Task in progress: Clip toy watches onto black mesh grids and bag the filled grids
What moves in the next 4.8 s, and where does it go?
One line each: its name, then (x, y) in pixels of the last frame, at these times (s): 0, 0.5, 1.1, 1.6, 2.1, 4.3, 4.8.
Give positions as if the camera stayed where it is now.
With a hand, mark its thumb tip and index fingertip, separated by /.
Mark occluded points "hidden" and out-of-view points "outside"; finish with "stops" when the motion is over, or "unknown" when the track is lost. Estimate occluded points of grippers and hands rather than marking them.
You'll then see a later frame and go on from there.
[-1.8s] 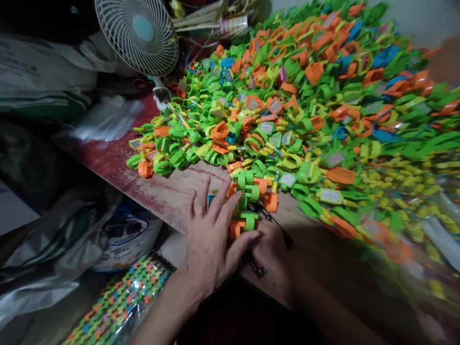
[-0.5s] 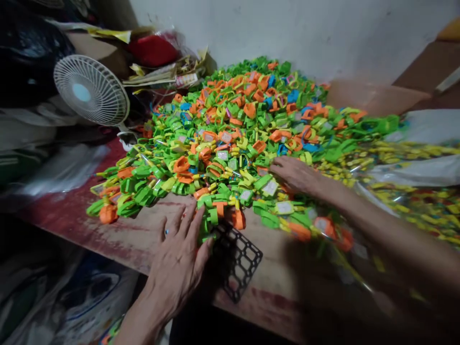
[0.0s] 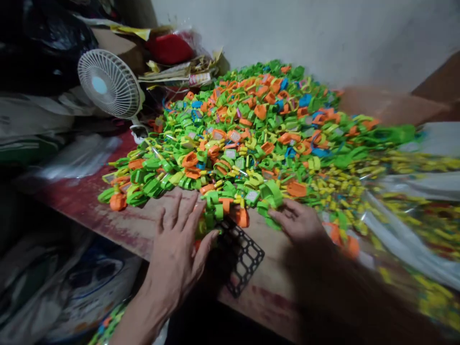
green toy watch: (218, 212) (214, 231) hidden hidden hidden hidden hidden
green toy watch: (272, 196) (243, 232) (221, 232) (222, 225) hidden hidden hidden
yellow-green toy watch: hidden hidden hidden hidden (281, 196) (229, 224) hidden
left hand: (209, 229)/(208, 203) (208, 235)/(210, 210) (220, 236)/(212, 206) (222, 224)/(221, 199) (224, 222)/(223, 197) (222, 227)/(223, 200) (228, 216)/(224, 195)
right hand: (269, 211)/(269, 211) (231, 233)/(226, 238) (221, 241)/(209, 232) (295, 179)/(289, 182) (287, 186)/(280, 189) (231, 237)/(220, 230) (268, 198)/(261, 197)

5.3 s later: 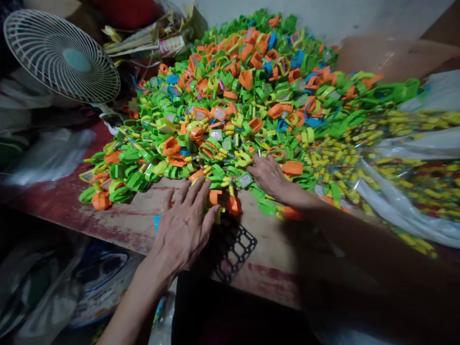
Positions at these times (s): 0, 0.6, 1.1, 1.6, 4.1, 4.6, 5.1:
black mesh grid with toy watches: (221, 236) (220, 240) (218, 238) (219, 241) (212, 234) (218, 222) (217, 215)
green toy watch: hidden hidden hidden hidden (202, 235) (214, 219) (217, 214)
yellow-green toy watch: hidden (219, 213) (216, 216) (218, 217) (218, 214) (226, 200) (228, 195)
green toy watch: (243, 196) (243, 212) (235, 203) (238, 208) (225, 207) (231, 194) (232, 187)
green toy watch: hidden hidden hidden hidden (267, 202) (275, 191) (250, 219)
left hand: (217, 205)/(212, 184) (221, 213)/(217, 189) (221, 213)/(216, 187) (221, 214)/(216, 188) (185, 269)/(186, 262) (201, 235)/(202, 233) (204, 235)/(205, 226)

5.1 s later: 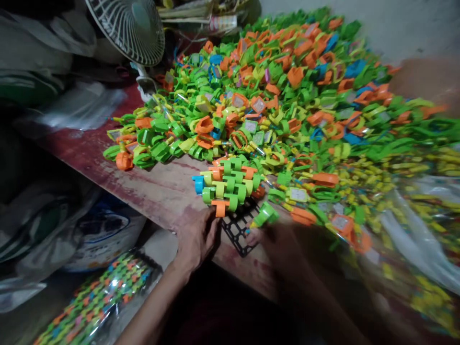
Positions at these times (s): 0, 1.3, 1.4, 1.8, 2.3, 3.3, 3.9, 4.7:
black mesh grid with toy watches: (233, 203) (235, 196) (235, 196) (241, 198) (247, 204) (249, 207) (243, 206) (238, 204)
green toy watch: (265, 216) (234, 220) (232, 220) (226, 224) (230, 220) (228, 218) stops
green toy watch: hidden hidden hidden hidden hidden hidden (274, 193) (244, 218)
left hand: (217, 219)/(217, 211) (214, 230)/(212, 203) (229, 227)/(235, 197) (222, 214)/(240, 190) (237, 224)/(236, 181) (231, 212)/(245, 187) (233, 215)/(234, 203) (232, 218)/(234, 200)

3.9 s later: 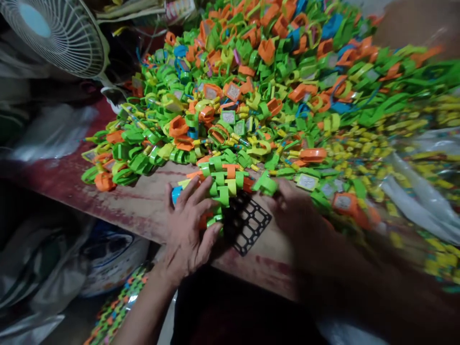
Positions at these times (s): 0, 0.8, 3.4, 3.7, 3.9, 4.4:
black mesh grid with toy watches: (230, 207) (227, 205) (228, 207) (234, 206) (242, 204) (241, 205)
green toy watch: (266, 184) (237, 218) (232, 216) hidden hidden hidden
orange toy watch: (300, 201) (300, 201) (241, 208) (238, 205) stops
left hand: (220, 219)/(220, 205) (221, 223)/(219, 203) (235, 219)/(230, 190) (247, 210)/(242, 169) (243, 209)/(243, 171) (243, 205)/(239, 169)
right hand: (266, 196)/(264, 191) (237, 222)/(225, 224) (241, 216)/(230, 209) unknown

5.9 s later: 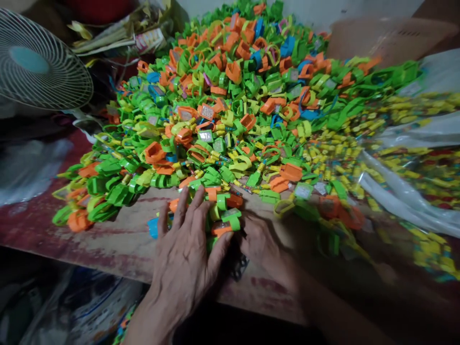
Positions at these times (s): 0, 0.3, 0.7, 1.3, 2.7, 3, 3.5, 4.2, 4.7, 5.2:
black mesh grid with toy watches: (219, 228) (216, 228) (221, 230) (235, 230) (224, 229) (225, 228) (224, 234) (230, 236) (222, 243) (215, 246)
green toy watch: (232, 218) (228, 219) (219, 218) (231, 215) (227, 219) hidden hidden hidden hidden hidden
yellow-green toy watch: (285, 207) (285, 207) (285, 207) (285, 207) (257, 202) (238, 215) (227, 215) (232, 210) hidden hidden
green toy watch: hidden hidden hidden hidden hidden hidden hidden (315, 219) (297, 220) (250, 248)
left hand: (224, 230)/(213, 202) (223, 226)/(213, 205) (232, 225)/(220, 182) (226, 220)/(217, 180) (228, 219)/(224, 193) (230, 218)/(225, 194) (228, 224)/(227, 193) (234, 218)/(225, 194) (238, 219)/(225, 194) (238, 220)/(224, 196)
right hand: (240, 227)/(227, 230) (236, 230)/(221, 228) (227, 231)/(223, 224) (313, 201)/(304, 202) (241, 211)/(239, 215) (241, 218)/(230, 219) (241, 224)/(230, 222) (321, 240)/(325, 248) (307, 232)/(311, 232) (227, 277)/(226, 273)

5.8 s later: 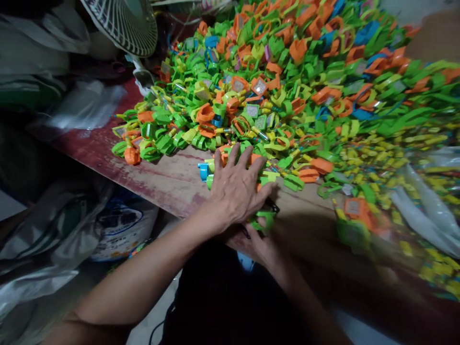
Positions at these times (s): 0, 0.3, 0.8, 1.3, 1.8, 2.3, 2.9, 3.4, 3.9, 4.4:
black mesh grid with toy watches: (244, 192) (248, 191) (245, 191) (243, 189) (244, 188) (244, 185) (242, 187) (240, 187) (242, 187) (240, 182)
green toy watch: (263, 220) (257, 215) (255, 218) (250, 213) (242, 214) (244, 216) (244, 220) (241, 220) (242, 216) (247, 218)
left hand: (276, 183)/(265, 161) (275, 181)/(264, 161) (270, 175)/(263, 161) (269, 174)/(263, 161) (258, 174)/(261, 154) (237, 223)/(236, 209) (230, 214)/(236, 208) (212, 209)/(208, 201) (223, 189)/(218, 186) (219, 192)/(214, 186)
right hand: (246, 222)/(245, 226) (247, 219)/(245, 226) (246, 223)/(245, 225) (241, 217)/(243, 223) (244, 219)/(237, 219) (243, 223)/(232, 224) (244, 222)/(234, 217) stops

